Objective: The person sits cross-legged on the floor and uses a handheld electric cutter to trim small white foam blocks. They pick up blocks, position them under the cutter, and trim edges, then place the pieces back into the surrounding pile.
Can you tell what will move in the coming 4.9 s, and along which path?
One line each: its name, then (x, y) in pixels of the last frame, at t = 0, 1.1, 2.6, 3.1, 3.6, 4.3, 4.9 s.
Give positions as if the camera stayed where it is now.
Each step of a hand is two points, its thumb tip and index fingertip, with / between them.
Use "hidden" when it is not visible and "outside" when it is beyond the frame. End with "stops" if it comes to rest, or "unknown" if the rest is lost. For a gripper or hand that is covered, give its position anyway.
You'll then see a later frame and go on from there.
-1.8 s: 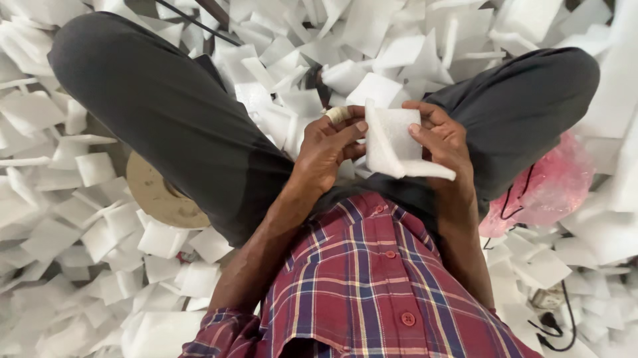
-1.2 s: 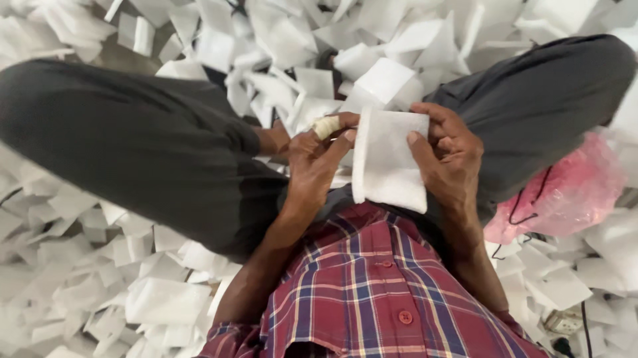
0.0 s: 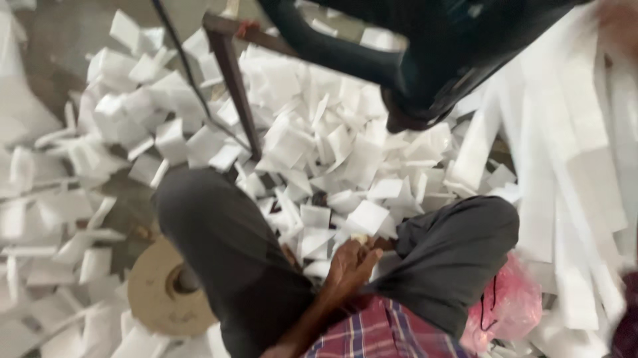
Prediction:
white folded foam piece: hidden hidden hidden hidden (452, 209) (441, 194) (427, 183)
left hand: (380, 253)/(374, 249) (227, 268)/(241, 259) (438, 241)/(426, 231) (307, 203)/(274, 175) (324, 219)/(319, 212) (298, 224)/(286, 221) (304, 246)/(294, 244)
right hand: (442, 187)/(435, 182) (414, 178)/(413, 161) (318, 141)/(300, 114) (405, 181)/(398, 160) (456, 215)/(448, 205) (465, 198)/(450, 178) (442, 181)/(432, 169)

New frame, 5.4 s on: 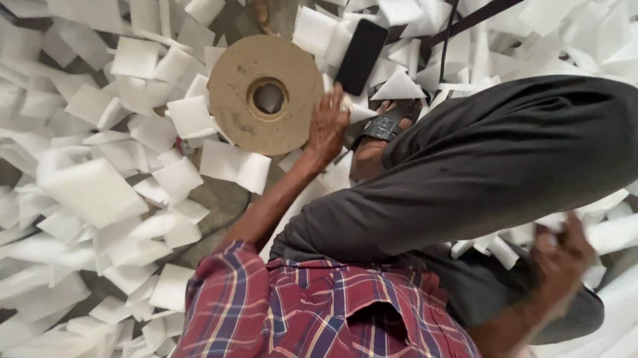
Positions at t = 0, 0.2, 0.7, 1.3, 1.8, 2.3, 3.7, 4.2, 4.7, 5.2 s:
white folded foam piece: (551, 223) (538, 217) (560, 220) (520, 210) (534, 243) (535, 229) (510, 220) (521, 225) (523, 225) (531, 234)
flat white foam triangle: (361, 113) (361, 113) (375, 126) hidden hidden (405, 133) (463, 196) (433, 234) (446, 245) (439, 215)
left hand: (341, 117)/(341, 107) (343, 105)/(343, 93) (361, 129)/(360, 121) (366, 132)/(362, 124) (316, 111)/(308, 104) (436, 103)/(431, 87) (462, 198)/(456, 190) (421, 232)/(415, 224) (439, 251)/(427, 237) (430, 217)/(417, 206)
right hand: (550, 225)/(563, 214) (521, 215)/(532, 212) (551, 227)/(568, 229) (518, 229)/(546, 228) (548, 251)/(554, 252) (540, 240)/(552, 242) (512, 241)/(517, 231) (524, 240)/(533, 237) (515, 239)/(528, 240) (533, 247)/(543, 240)

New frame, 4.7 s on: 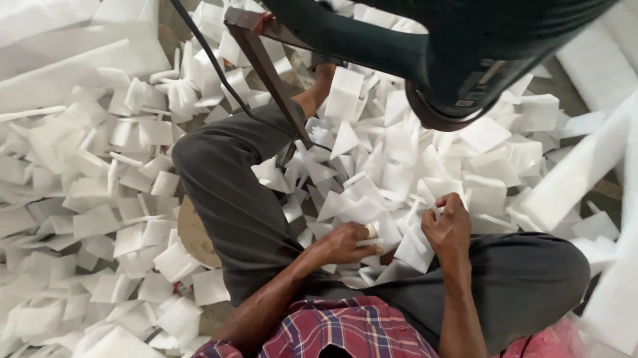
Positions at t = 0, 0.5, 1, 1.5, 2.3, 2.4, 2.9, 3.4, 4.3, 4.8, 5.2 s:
white folded foam piece: (435, 196) (434, 198) (428, 198) (430, 205) (382, 224) (378, 219) (391, 209) hidden hidden hidden hidden
white L-shaped foam piece: hidden hidden hidden hidden hidden hidden hidden (487, 189) (470, 211) (423, 197) (386, 207)
flat white foam triangle: (370, 242) (367, 225) (371, 209) (361, 211) (364, 208) (361, 202) (368, 207) (313, 111) (294, 115) (318, 170) (364, 189)
left hand: (378, 251)/(368, 246) (369, 231)/(359, 229) (377, 215)/(372, 212) (355, 197)/(374, 198) (376, 222)/(376, 208) (372, 215)/(373, 200) (377, 217)/(372, 208) (334, 106)/(307, 92) (317, 110)/(302, 117) (331, 146)/(320, 135) (382, 202)/(379, 188)
right hand: (433, 209)/(443, 204) (438, 205)/(441, 196) (435, 206)/(436, 198) (442, 214)/(449, 204) (398, 216)/(398, 210) (417, 198)/(416, 196) (420, 187)/(418, 175) (492, 195)/(496, 186) (469, 229)/(480, 205) (430, 206)/(429, 193) (401, 208)/(403, 195)

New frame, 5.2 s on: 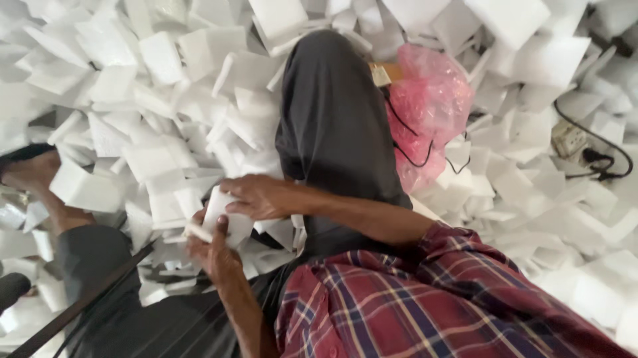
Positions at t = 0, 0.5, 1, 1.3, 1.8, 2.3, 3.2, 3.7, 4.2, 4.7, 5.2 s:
white L-shaped foam piece: (229, 214) (250, 198) (257, 197) (251, 186) (246, 192) (253, 180) (234, 173) (236, 175) (241, 175) (241, 180) (189, 186)
flat white foam triangle: (199, 233) (215, 208) (223, 206) (220, 200) (219, 215) (230, 202) (233, 200) (230, 199) (233, 199) (223, 200) (165, 216)
left hand: (223, 214)/(208, 207) (241, 202)/(227, 196) (247, 198)/(234, 191) (238, 191)/(228, 181) (232, 199)/(224, 194) (220, 202)/(214, 182) (217, 199)/(208, 176) (221, 197)/(209, 175) (227, 198)/(202, 178) (230, 203)/(198, 186) (135, 276)/(133, 189)
right hand: (231, 207)/(223, 188) (369, 79)/(367, 86) (394, 79)/(388, 84) (421, 41)/(412, 44) (258, 165)/(243, 159) (247, 175)/(242, 152) (240, 174)/(226, 134) (237, 177)/(224, 139) (244, 172)/(232, 139) (243, 178)/(232, 145) (191, 176)/(180, 141)

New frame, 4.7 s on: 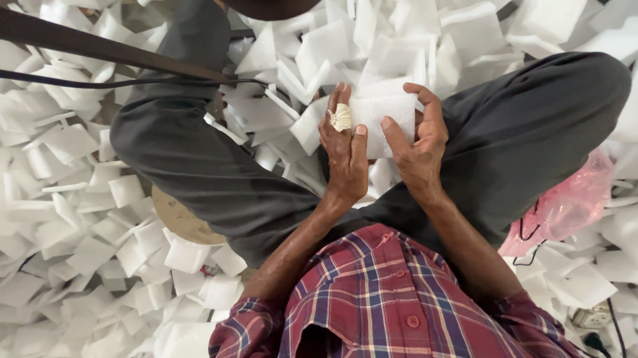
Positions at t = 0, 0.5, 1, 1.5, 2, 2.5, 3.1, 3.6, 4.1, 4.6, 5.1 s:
white L-shaped foam piece: (384, 119) (377, 88) (344, 32) (373, 97) (399, 110) (403, 100) (412, 113) (413, 123) (395, 107) (362, 38) (367, 124)
flat white foam triangle: (353, 121) (340, 92) (343, 99) (346, 104) (364, 115) (359, 116) (364, 113) (372, 122) (352, 115) (321, 45) (336, 130)
left hand: (358, 129)/(345, 91) (284, 118)/(322, 44) (273, 40)/outside (324, 112)/(332, 64) (311, 134)/(346, 69) (324, 99)/(350, 81) (373, 141)/(354, 77) (378, 150)/(363, 89) (344, 129)/(333, 81) (287, 54)/outside (328, 136)/(331, 102)
right hand: (386, 120)/(407, 86) (382, 81)/(399, 45) (345, 8)/outside (369, 95)/(393, 58) (405, 105)/(426, 67) (404, 125)/(438, 81) (419, 122)/(462, 65) (418, 110)/(440, 81) (399, 89)/(412, 56) outside (363, 109)/(375, 81)

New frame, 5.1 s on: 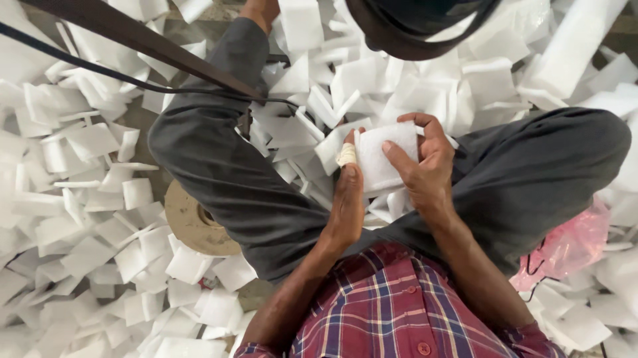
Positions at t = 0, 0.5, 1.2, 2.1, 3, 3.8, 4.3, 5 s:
white L-shaped foam piece: (388, 157) (401, 129) (391, 118) (390, 150) (394, 180) (385, 141) (378, 97) (383, 139)
flat white foam triangle: (358, 159) (362, 129) (349, 117) (354, 143) (363, 177) (356, 147) (342, 103) (349, 136)
left hand: (351, 164)/(353, 132) (341, 151)/(350, 105) (310, 142)/(338, 115) (356, 142)/(348, 110) (366, 175)/(367, 147) (346, 147)/(345, 126) (328, 94)/(320, 65) (337, 138)/(351, 134)
right hand: (386, 143)/(399, 118) (402, 128)/(410, 108) (404, 153)/(385, 152) (404, 116)/(411, 89) (401, 153)/(407, 132) (407, 196)/(430, 141) (395, 114)/(416, 70) (404, 144)/(406, 133)

